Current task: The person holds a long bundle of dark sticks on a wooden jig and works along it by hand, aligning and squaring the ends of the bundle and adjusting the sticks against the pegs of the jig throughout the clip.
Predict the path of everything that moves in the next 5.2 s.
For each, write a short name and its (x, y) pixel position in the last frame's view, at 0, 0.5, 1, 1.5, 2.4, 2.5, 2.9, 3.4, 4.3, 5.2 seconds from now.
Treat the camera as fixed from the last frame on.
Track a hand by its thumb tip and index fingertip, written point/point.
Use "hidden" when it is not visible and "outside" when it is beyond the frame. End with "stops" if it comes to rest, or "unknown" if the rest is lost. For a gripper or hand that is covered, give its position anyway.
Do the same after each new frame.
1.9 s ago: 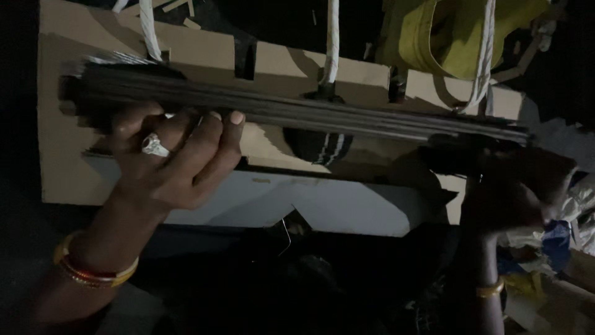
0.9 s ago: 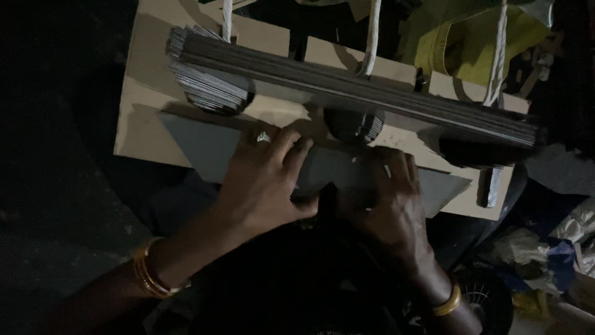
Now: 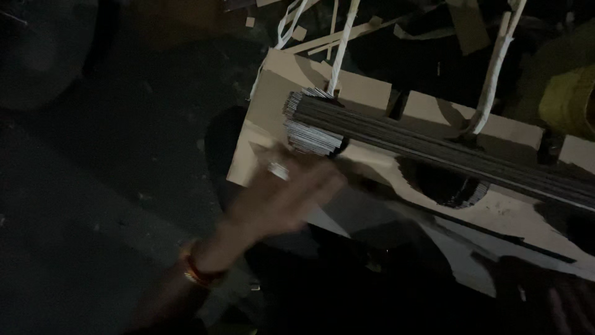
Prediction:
grey notched metal sheet: (418, 221) (434, 174) (434, 165) (426, 165) (435, 166) (435, 167) (433, 170) hidden hidden hidden
grey notched metal sheet: hidden (393, 226) (393, 226) (393, 226) (393, 226) (393, 226) (393, 226) (393, 226) (394, 222) (384, 217)
left hand: (312, 188)/(336, 174) (273, 97)/(269, 103) (254, 110)/(252, 108) (277, 128)/(277, 114) (303, 120)/(306, 119) (302, 120)/(304, 120) (304, 134)/(306, 129) (366, 232)/(377, 183) (366, 259)/(372, 194) (369, 240)/(388, 218)
right hand: (490, 267)/(492, 252) (486, 225)/(498, 213) (501, 205)/(527, 202) (498, 193)/(521, 201) (525, 192)/(524, 195) (525, 191)/(525, 195) (526, 203)/(529, 206) (451, 233)/(482, 211) (408, 237)/(439, 211) outside

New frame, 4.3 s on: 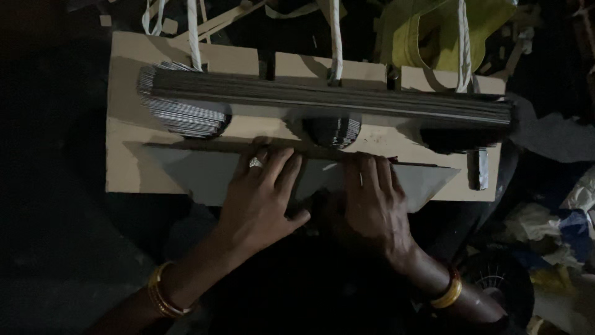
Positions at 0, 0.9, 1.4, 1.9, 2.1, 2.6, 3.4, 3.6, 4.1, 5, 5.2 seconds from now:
grey notched metal sheet: (318, 175) (303, 166) (340, 113) (334, 115) (334, 110) (335, 116) (333, 105) (332, 105) (331, 104) hidden hidden
left hand: (307, 218)/(293, 158) (300, 196)/(309, 170) (332, 134)/(348, 113) (345, 131)/(360, 108) (333, 123)/(335, 107) (334, 119)/(337, 112) (265, 100)/(265, 101) (267, 94)/(266, 97) (261, 108)/(269, 103) (296, 207)/(295, 142) (306, 205)/(292, 145)
right hand: (334, 185)/(349, 153) (496, 160)/(485, 157) (548, 126)/(534, 124) (547, 132)/(541, 123) (524, 131)/(525, 125) (506, 143)/(507, 140) (482, 121)/(483, 127) (482, 120)/(480, 126) (473, 120)/(478, 126) (341, 200)/(356, 151) (337, 196)/(351, 152)

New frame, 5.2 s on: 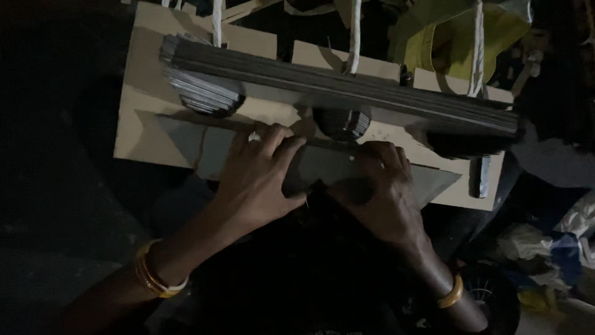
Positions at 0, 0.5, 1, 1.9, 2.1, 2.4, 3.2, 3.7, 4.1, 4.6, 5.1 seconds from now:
grey notched metal sheet: (318, 166) (319, 163) (326, 162) (322, 97) (316, 91) (330, 92) (325, 93) (327, 93) (329, 94) (336, 95) hidden
left hand: (303, 200)/(296, 139) (303, 201)/(303, 137) (266, 158)/(280, 140) (161, 43)/(158, 42) (156, 42)/(146, 43) (131, 61)/(124, 59) (152, 75)/(151, 78) (171, 70)/(167, 72) (184, 70)/(187, 66) (196, 78)/(204, 75) (248, 91)/(241, 93)
right hand: (335, 194)/(353, 152) (337, 193)/(357, 152) (387, 178)/(403, 163) (377, 131)/(388, 126) (376, 129)/(390, 107) (391, 129)/(403, 119) (391, 109)/(402, 108) (397, 109)/(401, 112) (407, 115)/(407, 117) (410, 117)/(412, 128) (411, 109)/(411, 111)

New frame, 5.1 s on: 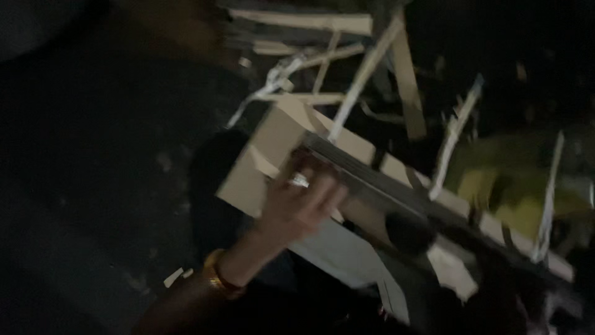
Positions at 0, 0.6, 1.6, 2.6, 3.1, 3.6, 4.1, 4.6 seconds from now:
grey notched metal sheet: (377, 265) (377, 265) (377, 265) (377, 265) (366, 270) (361, 266) (396, 257) (419, 241)
left hand: (336, 189)/(329, 188) (346, 187)/(341, 176) (307, 167)/(305, 164) (316, 172)/(322, 167) (333, 283)/(355, 237) (322, 277)/(350, 265) (372, 259)/(396, 249) (406, 244)/(427, 239)
right hand: (472, 251)/(473, 254) (473, 249)/(473, 248) (458, 322)/(463, 310) (498, 296)/(511, 280) (379, 301)/(407, 267) (386, 303)/(421, 296) outside outside

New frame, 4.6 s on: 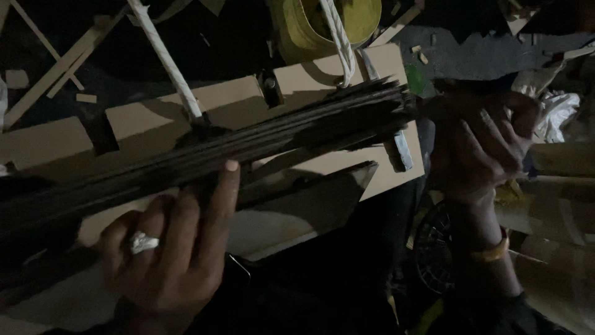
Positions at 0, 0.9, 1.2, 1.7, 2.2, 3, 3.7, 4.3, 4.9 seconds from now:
grey notched metal sheet: (209, 181) (228, 161) (226, 165) (212, 157) (209, 153) (210, 152) hidden hidden hidden
left hand: (208, 191)/(223, 165) (197, 188)/(190, 174) (198, 189)/(195, 184) (138, 191)/(134, 178) (102, 182)/(99, 189) (99, 197)/(107, 196) (229, 260)/(194, 201) (234, 257)/(197, 200) (227, 262)/(193, 202)
right hand: (435, 109)/(431, 104) (440, 121)/(440, 102) (432, 120)/(435, 104) (405, 115)/(414, 113) (393, 104)/(396, 110) (383, 106)/(394, 113) (269, 238)/(265, 189) (265, 232)/(264, 186) (263, 231)/(262, 183)

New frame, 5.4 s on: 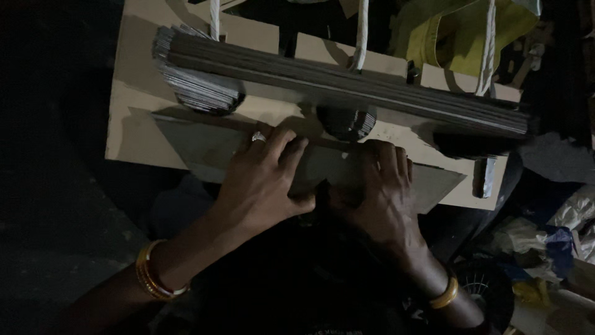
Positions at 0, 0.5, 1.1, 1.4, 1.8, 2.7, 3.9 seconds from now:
grey notched metal sheet: (323, 165) (321, 163) (330, 161) (328, 170) (331, 156) (342, 92) (346, 99)
left hand: (312, 199)/(296, 143) (303, 199)/(296, 139) (311, 197)/(304, 133) (312, 188)/(315, 156) (241, 154)/(251, 130) (147, 57)/(142, 43) (190, 74)/(182, 77)
right hand: (332, 192)/(362, 153) (336, 189)/(356, 155) (341, 187)/(371, 150) (364, 191)/(402, 164) (381, 177)/(402, 158) (395, 122)/(412, 114) (409, 107)/(414, 112)

